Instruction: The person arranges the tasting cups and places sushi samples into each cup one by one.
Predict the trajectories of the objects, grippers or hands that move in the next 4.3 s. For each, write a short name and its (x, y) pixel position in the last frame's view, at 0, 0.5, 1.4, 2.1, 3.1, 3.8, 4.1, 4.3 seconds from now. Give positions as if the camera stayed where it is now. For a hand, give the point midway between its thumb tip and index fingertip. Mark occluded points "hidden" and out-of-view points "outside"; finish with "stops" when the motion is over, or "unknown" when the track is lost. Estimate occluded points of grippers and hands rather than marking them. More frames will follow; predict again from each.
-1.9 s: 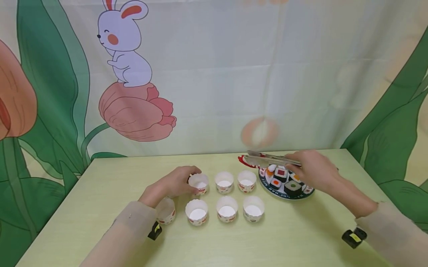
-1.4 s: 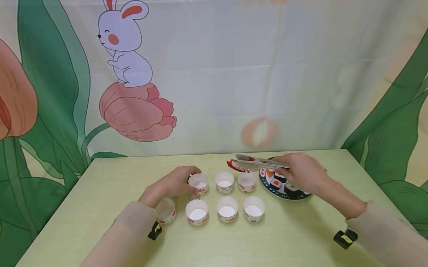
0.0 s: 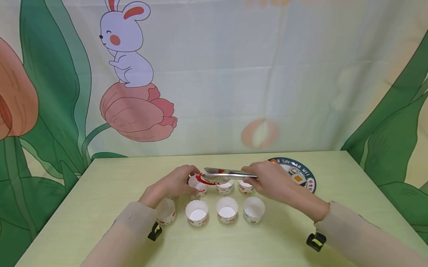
metal tongs: (231, 174) (225, 175) (227, 173) (239, 170) (266, 162) (278, 158) (283, 160) (284, 160)
left hand: (197, 178) (197, 177) (196, 177) (199, 175) (206, 171) (213, 173) stops
right hand: (235, 172) (229, 172) (230, 172) (243, 169) (264, 164) (275, 162) (279, 164) (281, 164)

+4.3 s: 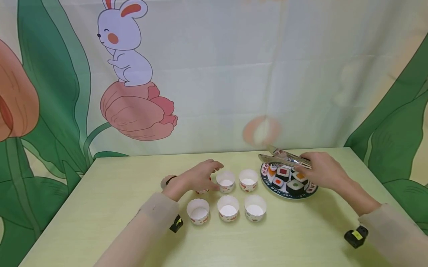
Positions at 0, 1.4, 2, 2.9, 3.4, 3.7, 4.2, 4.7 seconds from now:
metal tongs: (286, 158) (288, 159) (283, 158) (287, 160) (286, 158) (283, 158) (275, 160) (265, 164)
orange shrimp nigiri sushi: (272, 170) (272, 170) (269, 168) (271, 169) (270, 163) (266, 162) (255, 161) (245, 165)
right hand: (283, 162) (283, 164) (281, 164) (283, 165) (283, 161) (280, 161) (271, 164) (264, 164)

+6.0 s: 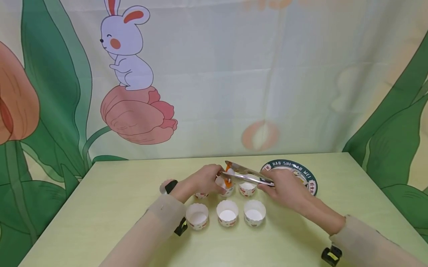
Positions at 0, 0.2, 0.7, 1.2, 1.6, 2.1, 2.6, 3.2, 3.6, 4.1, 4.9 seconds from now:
metal tongs: (249, 175) (247, 176) (247, 176) (261, 169) (274, 165) (290, 169) (295, 171) stops
left hand: (220, 177) (220, 177) (219, 177) (221, 172) (224, 171) (231, 169) (236, 172) (239, 176) (240, 176) stops
right hand: (248, 178) (248, 177) (248, 178) (260, 173) (272, 171) (287, 172) (291, 172) stops

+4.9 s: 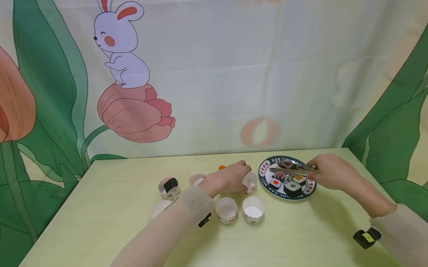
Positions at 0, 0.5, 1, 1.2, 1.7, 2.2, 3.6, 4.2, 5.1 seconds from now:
metal tongs: (294, 170) (297, 165) (295, 166) (290, 168) (281, 169) (278, 171) (287, 169) (299, 173) (310, 179)
maki roll with dark red centre: (282, 174) (279, 168) (270, 168) (265, 170) (256, 171) (252, 173) (248, 179) stops
left hand: (241, 176) (241, 174) (241, 173) (241, 173) (241, 174) (241, 174) (241, 172) (238, 170) (219, 172)
right hand: (292, 169) (292, 167) (289, 168) (286, 169) (278, 169) (275, 171) (283, 170) (292, 173) (303, 178)

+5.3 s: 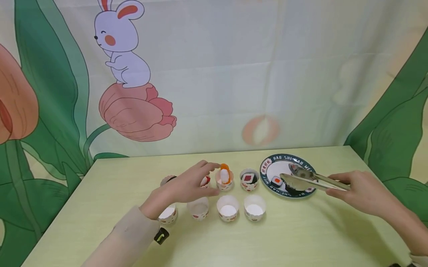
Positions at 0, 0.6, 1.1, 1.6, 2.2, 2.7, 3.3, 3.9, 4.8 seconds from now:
metal tongs: (315, 181) (318, 182) (320, 184) (320, 184) (318, 184) (316, 185) (314, 185) (312, 184) (301, 179)
maki roll with green centre: (294, 188) (294, 188) (294, 188) (294, 188) (294, 188) (292, 187) (289, 187) (288, 185) (272, 177)
left hand: (215, 174) (198, 180) (180, 187) (172, 196) (172, 201) stops
right hand: (308, 179) (313, 182) (314, 183) (315, 186) (313, 187) (311, 185) (308, 188) (306, 185) (295, 179)

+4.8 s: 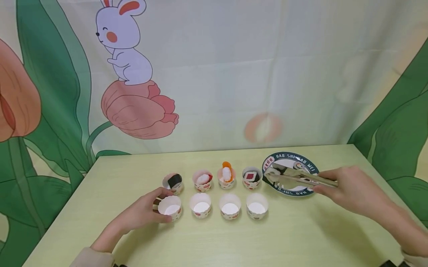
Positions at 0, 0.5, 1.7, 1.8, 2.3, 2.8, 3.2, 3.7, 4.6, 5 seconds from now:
metal tongs: (304, 178) (289, 184) (246, 188) (244, 188) (234, 188) (220, 192) (211, 192) (202, 195) (193, 198) (193, 196)
maki roll with green centre: (274, 176) (258, 182) (217, 188) (215, 188) (205, 190) (193, 194) (184, 196) (177, 200) (169, 202) (170, 207)
right hand: (298, 178) (286, 182) (248, 186) (246, 187) (238, 185) (226, 187) (219, 190) (212, 193) (203, 191) (203, 190)

